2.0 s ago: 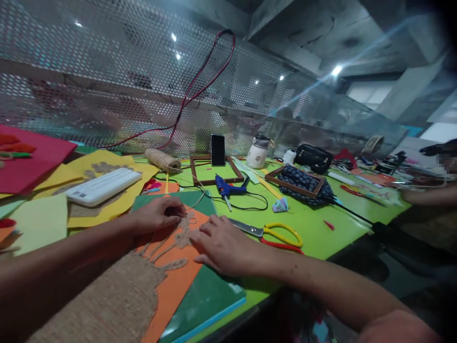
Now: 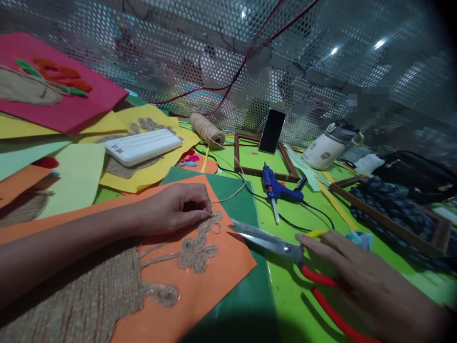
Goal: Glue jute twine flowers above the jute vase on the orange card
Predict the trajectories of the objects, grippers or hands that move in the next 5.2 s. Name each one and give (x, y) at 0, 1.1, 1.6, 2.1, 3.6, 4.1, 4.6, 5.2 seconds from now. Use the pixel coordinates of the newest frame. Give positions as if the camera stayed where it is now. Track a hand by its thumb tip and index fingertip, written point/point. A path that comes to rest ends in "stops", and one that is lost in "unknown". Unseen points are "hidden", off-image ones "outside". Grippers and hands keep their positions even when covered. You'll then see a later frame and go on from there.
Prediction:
scissors with red and yellow handles: (298, 255) (272, 234) (272, 232) (272, 230) (327, 298) stops
blue hot glue gun: (274, 187) (274, 187) (274, 187) (274, 187) (272, 180) (272, 183) (276, 183) (251, 203)
strand of jute twine: (240, 189) (239, 189) (239, 188) (238, 190) hidden hidden (222, 180) (222, 181)
left hand: (211, 214)/(206, 219) (208, 214)/(207, 223) (207, 213)/(208, 224) (206, 193)/(200, 200) unknown
right hand: (333, 273)/(300, 243) (289, 235)/(268, 223) (292, 234)/(267, 224) (293, 237)/(270, 220) (266, 186)/(277, 185) (285, 193)/(277, 180) (282, 193)/(280, 182) (255, 213)/(253, 231)

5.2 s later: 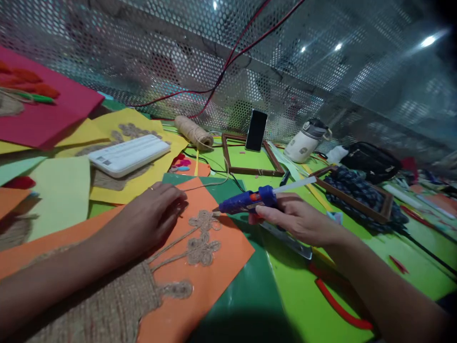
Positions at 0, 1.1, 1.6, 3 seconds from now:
blue hot glue gun: (250, 201) (253, 211) (249, 214) (252, 208)
left hand: (181, 207)/(184, 207) (189, 220)/(206, 214) (186, 228)/(205, 219) (187, 226)/(205, 219)
right hand: (255, 208)/(253, 225) (254, 222)/(241, 216) (252, 226)/(239, 220) (254, 217)/(248, 227)

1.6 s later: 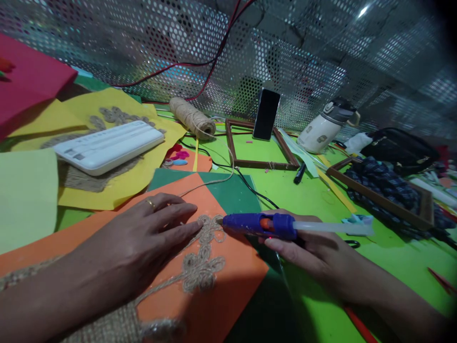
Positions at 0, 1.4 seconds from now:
blue hot glue gun: (263, 226) (267, 218)
right hand: (268, 245)/(248, 230) (271, 233)/(259, 240)

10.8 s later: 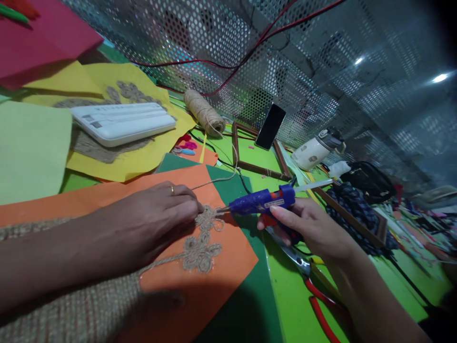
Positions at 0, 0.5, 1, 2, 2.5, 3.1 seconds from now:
right hand: (268, 208)/(261, 223) (260, 212)/(256, 228) (269, 205)/(263, 222) (271, 213)/(266, 223) (263, 211)/(262, 223) (266, 209)/(263, 221)

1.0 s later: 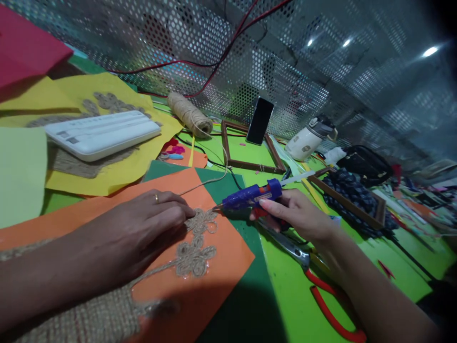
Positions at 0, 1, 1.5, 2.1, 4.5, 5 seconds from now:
blue hot glue gun: (254, 197) (258, 198) (253, 200) (252, 199) (270, 181) (271, 179)
left hand: (183, 232)/(189, 229) (183, 228)/(192, 215) (188, 235)/(194, 219) (185, 234)/(193, 219) unknown
right hand: (258, 202)/(256, 219) (260, 210)/(259, 219) (255, 208)/(256, 220) (257, 206)/(257, 217) (272, 190)/(265, 192) (270, 191)/(264, 194)

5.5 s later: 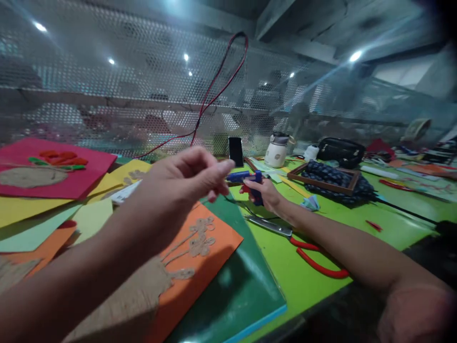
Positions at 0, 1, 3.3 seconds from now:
right hand: (244, 182)/(243, 184) (249, 179)/(250, 176) (233, 202)/(240, 203)

